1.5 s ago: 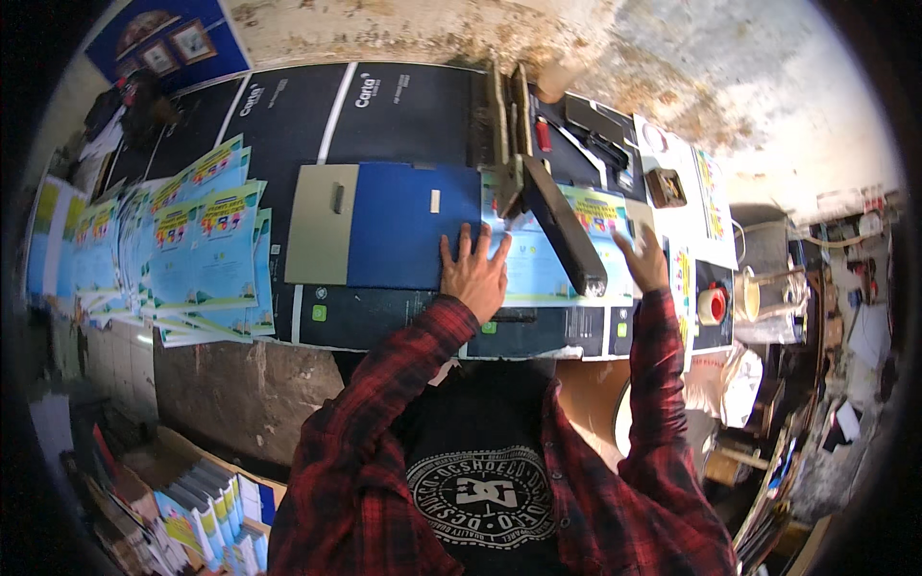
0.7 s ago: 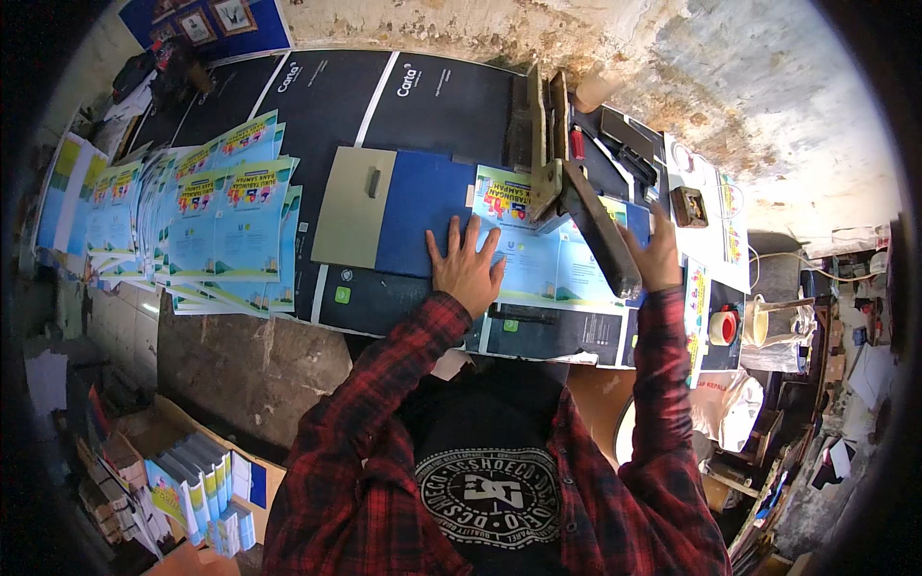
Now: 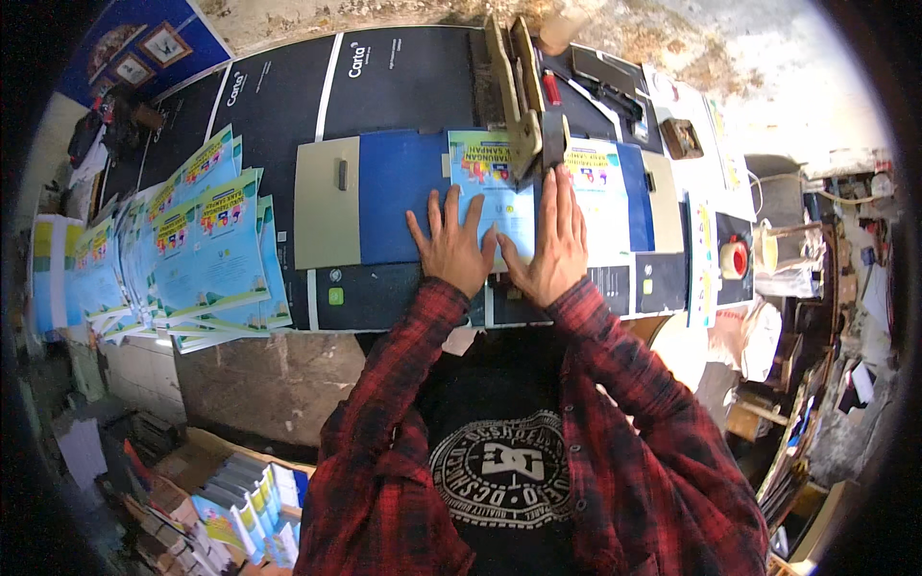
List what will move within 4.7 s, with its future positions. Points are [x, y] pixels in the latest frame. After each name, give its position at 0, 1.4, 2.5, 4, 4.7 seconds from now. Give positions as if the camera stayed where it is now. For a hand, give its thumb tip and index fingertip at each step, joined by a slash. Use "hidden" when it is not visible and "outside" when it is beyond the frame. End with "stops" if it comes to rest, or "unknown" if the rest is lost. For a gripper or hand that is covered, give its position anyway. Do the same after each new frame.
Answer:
blue printed booklet: [533, 199] [462, 198] [491, 208] [471, 203] [452, 207]
heavy-duty stapler lever: [555, 180] [594, 195] [594, 195] [594, 195] [586, 186]
left hand: [490, 238]/[476, 203] [366, 207]/[369, 205] [482, 234]/[458, 199] [458, 234]/[436, 202] [428, 229]/[411, 202]
right hand: [507, 245]/[557, 186] [531, 225]/[563, 196] [622, 139]/[619, 98] [574, 215]/[575, 197] [568, 150]/[574, 111]

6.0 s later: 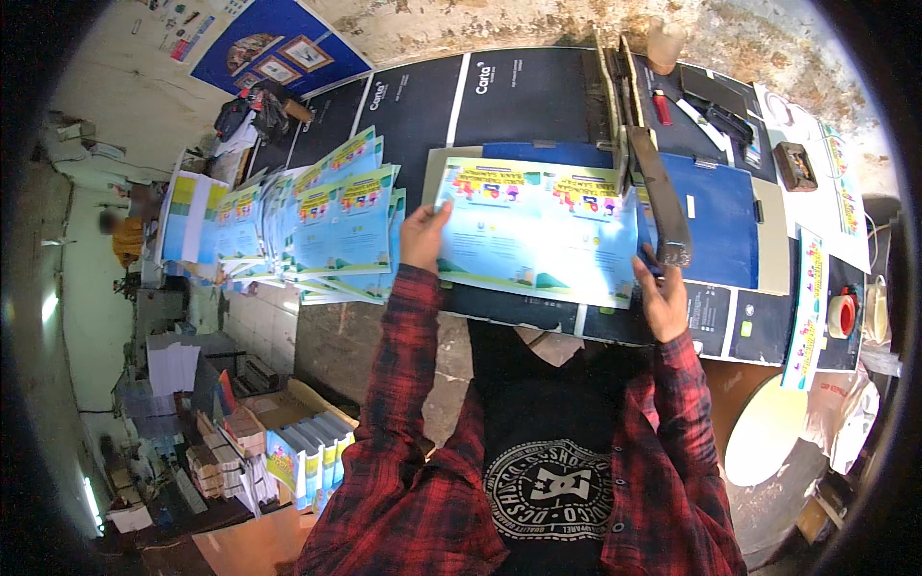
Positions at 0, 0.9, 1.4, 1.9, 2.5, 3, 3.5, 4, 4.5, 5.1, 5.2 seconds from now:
blue printed booklet: [537, 230] [351, 216] [345, 225] stops
blue printed booklet: [807, 307] [807, 307] [798, 301] [800, 302] [702, 334] [663, 248] [660, 230] [670, 233] [660, 231] [654, 228] [662, 228]
left hand: [440, 203]/[439, 205] [377, 225]/[357, 201] [329, 223]/[320, 196] [637, 436]/[662, 424] [651, 353]/[641, 317] [581, 218]/[583, 215] [561, 195]/[559, 202] [569, 193]/[566, 199] [561, 191]/[558, 197] [560, 198]/[558, 201] [568, 198]/[566, 200]
right hand: [641, 268]/[662, 234] [763, 324]/[780, 314] [790, 315]/[822, 325] [810, 309]/[822, 325] [727, 315]/[738, 319] [663, 206]/[684, 182] [664, 210]/[688, 190] [658, 206]/[684, 184] [653, 203]/[680, 180] [653, 204]/[684, 179] [658, 204]/[688, 178]

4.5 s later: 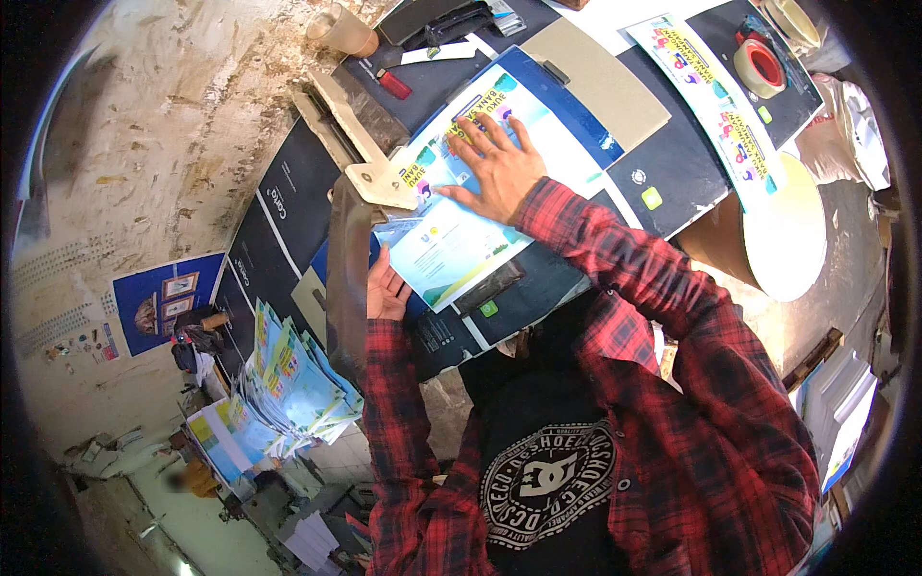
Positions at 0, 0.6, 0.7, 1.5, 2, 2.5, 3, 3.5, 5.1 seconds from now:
blue printed booklet: [487, 192] [478, 195] [483, 189] [494, 182] [479, 189] [457, 209] [459, 205] [483, 181] [425, 234]
heavy-duty stapler lever: [349, 276] [349, 276] [349, 276] [349, 276] [349, 276] [335, 254] [412, 206] [464, 161] [361, 249]
left hand: [381, 249]/[393, 245] [386, 253]/[395, 248] [390, 248]/[398, 243] [447, 253]/[410, 231] [464, 256]/[421, 231] [467, 247]/[425, 226] [467, 248]/[425, 223] [468, 238]/[433, 210] [435, 267]/[405, 243]
right hand: [445, 189]/[455, 135] [446, 189]/[457, 130] [449, 185]/[460, 124] [452, 194]/[458, 129] [526, 133]/[526, 70] [322, 301]/[284, 213] [419, 296]/[391, 229] [550, 111]/[570, 55] [417, 307]/[371, 246]

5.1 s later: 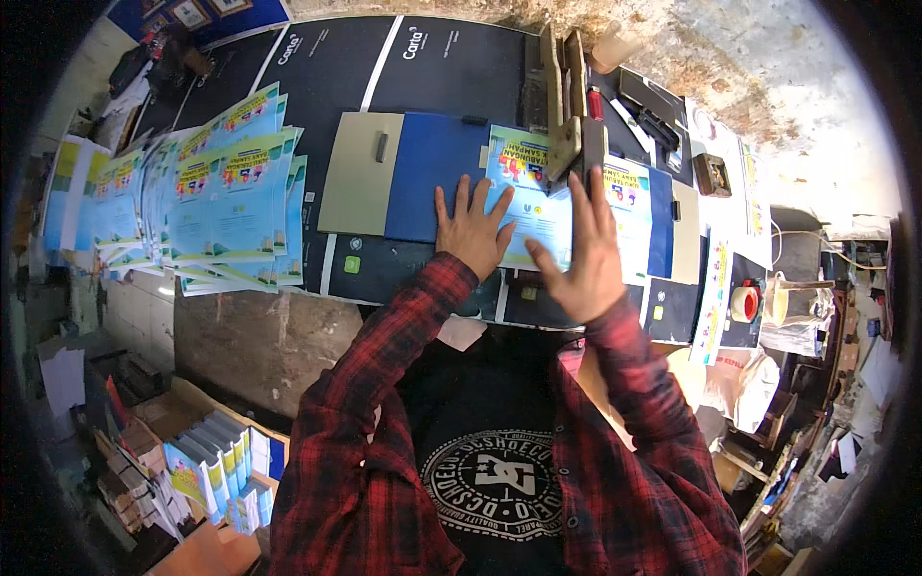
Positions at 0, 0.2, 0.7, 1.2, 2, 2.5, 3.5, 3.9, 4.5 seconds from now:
blue printed booklet: [568, 204] [558, 200] [552, 205] [538, 203] [475, 194] [488, 194] [523, 203] [507, 198] [503, 194]
heavy-duty stapler lever: [594, 176] [617, 189] [627, 198] [627, 198] [627, 198] [627, 198] [592, 187] [609, 187] [631, 190]
left hand: [513, 225]/[513, 188] [507, 222]/[505, 185] [494, 175]/[492, 175] [478, 176]/[468, 184] [407, 169]/[405, 175] [444, 183]/[431, 145] [514, 229]/[498, 186] [502, 226]/[487, 184] [486, 224]/[472, 181]
right hand: [538, 243]/[581, 178] [597, 184]/[607, 132] [617, 242]/[661, 219] [602, 240]/[645, 217] [545, 238]/[578, 202] [522, 223]/[563, 190] [539, 242]/[595, 186] [618, 193]/[609, 155] [614, 211]/[607, 203]

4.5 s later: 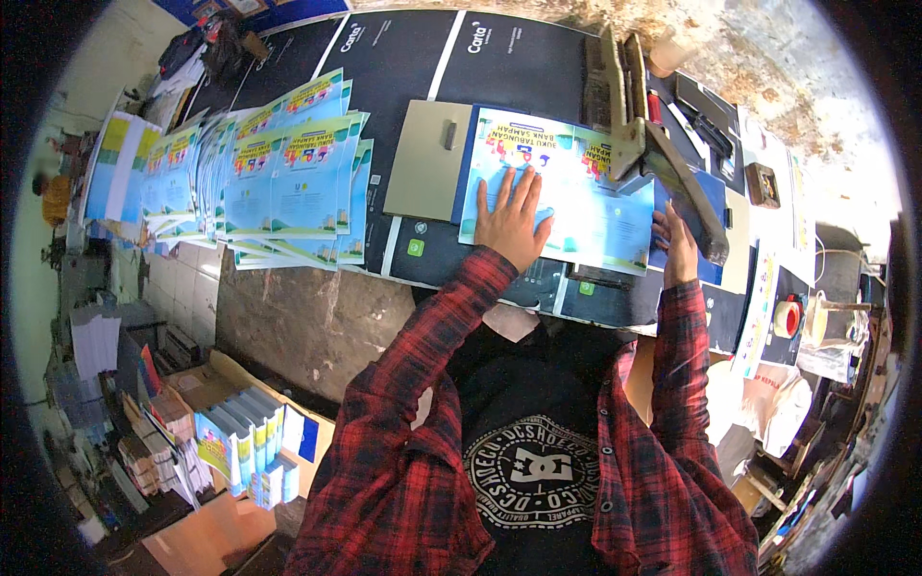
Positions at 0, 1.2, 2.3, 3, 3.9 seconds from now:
blue printed booklet: [562, 193] [548, 190] [278, 179] stops
blue printed booklet: [755, 314] [755, 314] [755, 314] [739, 309] [753, 354]
heavy-duty stapler lever: [686, 194] [654, 184] [686, 196] stops
left hand: [548, 219]/[535, 176] [520, 214]/[506, 172] [169, 153]/[159, 156] [477, 288]/[486, 258] [691, 356]/[713, 296]
right hand: [669, 214]/[662, 206] [592, 236]/[636, 182] [697, 310]/[707, 288] [755, 309]/[754, 315] [775, 318]/[765, 327]

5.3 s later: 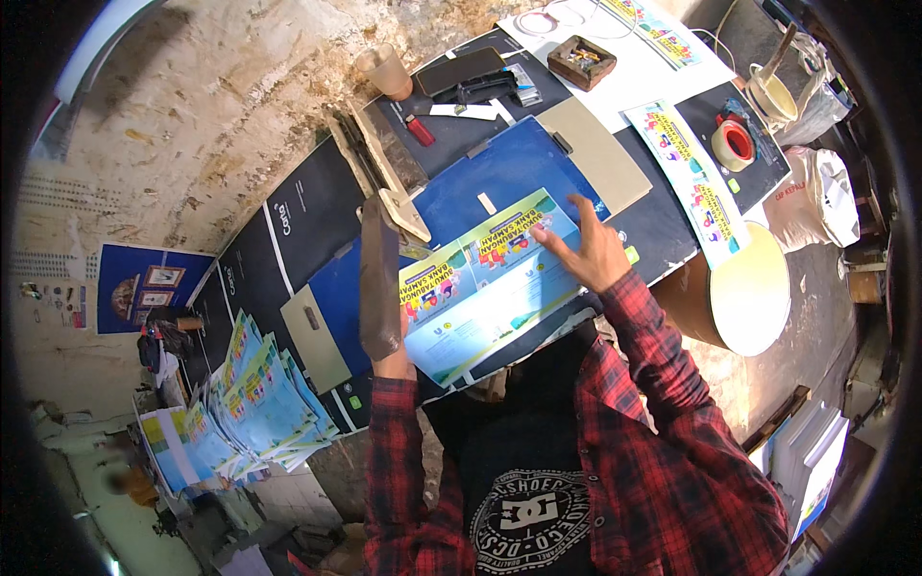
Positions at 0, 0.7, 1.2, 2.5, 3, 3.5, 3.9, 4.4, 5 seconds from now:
blue printed booklet: [487, 285] [481, 242] [501, 219] [483, 229] [470, 233] [476, 236] [465, 245] [482, 224] [431, 261]
heavy-duty stapler lever: [379, 276] [379, 276] [379, 276] [379, 276] [379, 276] [396, 260] [374, 279] stops
left hand: [399, 309]/[402, 301] [379, 289]/[393, 284] [402, 270]/[411, 271] [458, 287]/[426, 264] [462, 281]/[431, 259] [467, 280]/[434, 256] [459, 281]/[434, 254] [448, 283]/[428, 259] [433, 293]/[411, 271]
right hand: [542, 236]/[570, 206] [465, 249]/[471, 209] [493, 223]/[505, 177] [494, 212]/[504, 168] [348, 210]/[333, 170] [423, 306]/[413, 238] [417, 188]/[416, 175] [553, 183]/[561, 135] [378, 167]/[399, 89]

